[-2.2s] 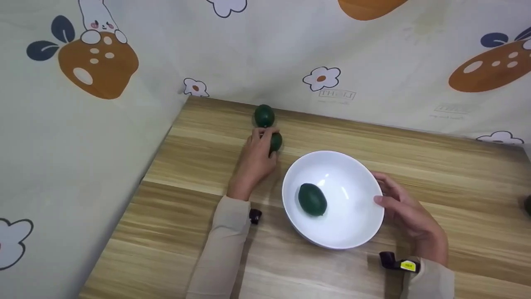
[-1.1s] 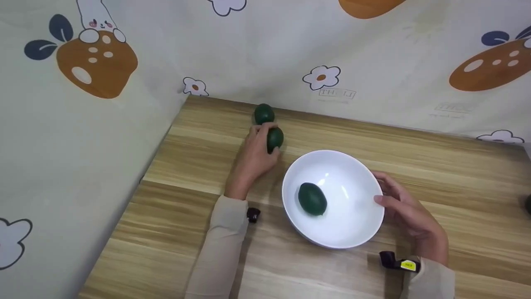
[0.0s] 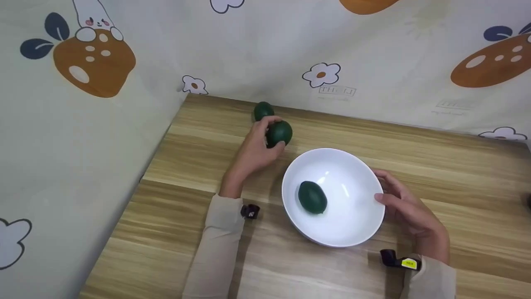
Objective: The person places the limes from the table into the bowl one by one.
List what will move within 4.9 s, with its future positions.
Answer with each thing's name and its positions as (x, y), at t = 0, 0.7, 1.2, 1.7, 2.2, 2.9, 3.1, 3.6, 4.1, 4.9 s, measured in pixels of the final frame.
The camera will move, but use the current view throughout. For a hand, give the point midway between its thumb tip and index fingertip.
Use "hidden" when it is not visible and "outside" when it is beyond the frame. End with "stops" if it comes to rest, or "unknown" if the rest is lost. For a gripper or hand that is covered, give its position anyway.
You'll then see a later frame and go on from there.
dark green lime: (279, 134) (283, 136) (284, 138) (285, 138) (287, 139) (293, 142) (295, 143) (296, 145) (298, 148) (303, 151)
left hand: (279, 134) (282, 136) (285, 138) (286, 139) (288, 140) (295, 143) (296, 144) (298, 146) (300, 149) (304, 151)

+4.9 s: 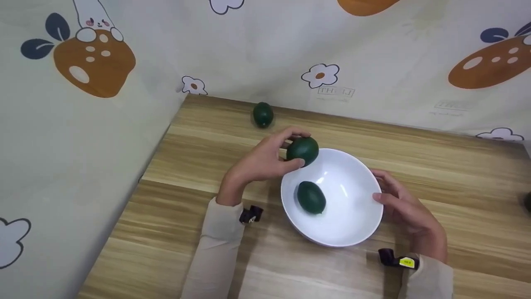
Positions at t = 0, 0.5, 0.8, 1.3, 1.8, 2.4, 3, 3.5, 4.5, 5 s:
dark green lime: (302, 151) (307, 155) (309, 156) (310, 157) (311, 158) (312, 160) (310, 159) (335, 192) stops
left hand: (304, 152) (308, 155) (311, 156) (312, 158) (314, 159) (316, 162) (314, 161) (311, 160) (305, 154) (301, 151)

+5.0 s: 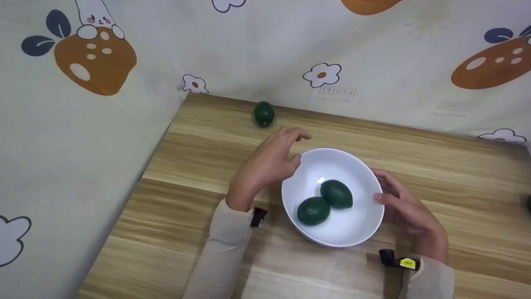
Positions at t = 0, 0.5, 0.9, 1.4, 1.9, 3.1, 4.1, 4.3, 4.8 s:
left hand: (302, 150) (298, 137) (296, 137) (292, 132) (290, 127) (284, 117) (277, 111) stops

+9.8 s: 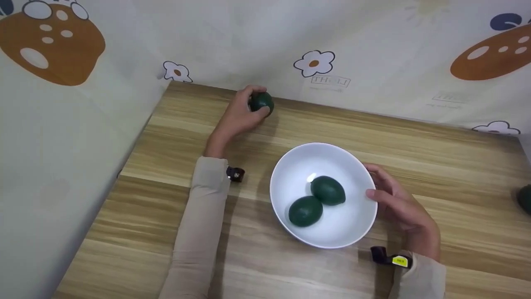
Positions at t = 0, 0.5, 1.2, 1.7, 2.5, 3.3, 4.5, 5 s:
dark green lime: (261, 104) (261, 109) (267, 108) (270, 109) (279, 116) (285, 119) (288, 123) (292, 126)
left hand: (264, 102) (262, 107) (268, 105) (271, 105) (281, 114) (288, 118) (290, 122) (293, 125)

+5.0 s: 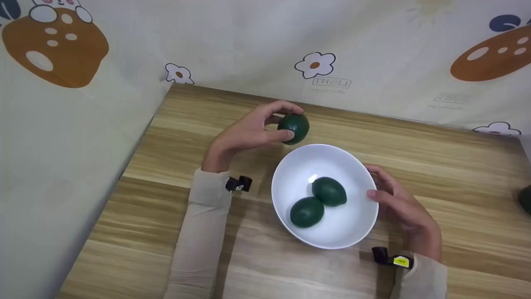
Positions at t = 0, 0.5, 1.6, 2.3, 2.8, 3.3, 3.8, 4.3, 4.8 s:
dark green lime: (293, 128) (296, 131) (311, 141) (312, 144) (314, 147) (315, 147) (314, 148) (316, 153) (317, 155)
left hand: (295, 127) (297, 130) (313, 140) (316, 143) (320, 148) (321, 150) (321, 153) (322, 159) (324, 163)

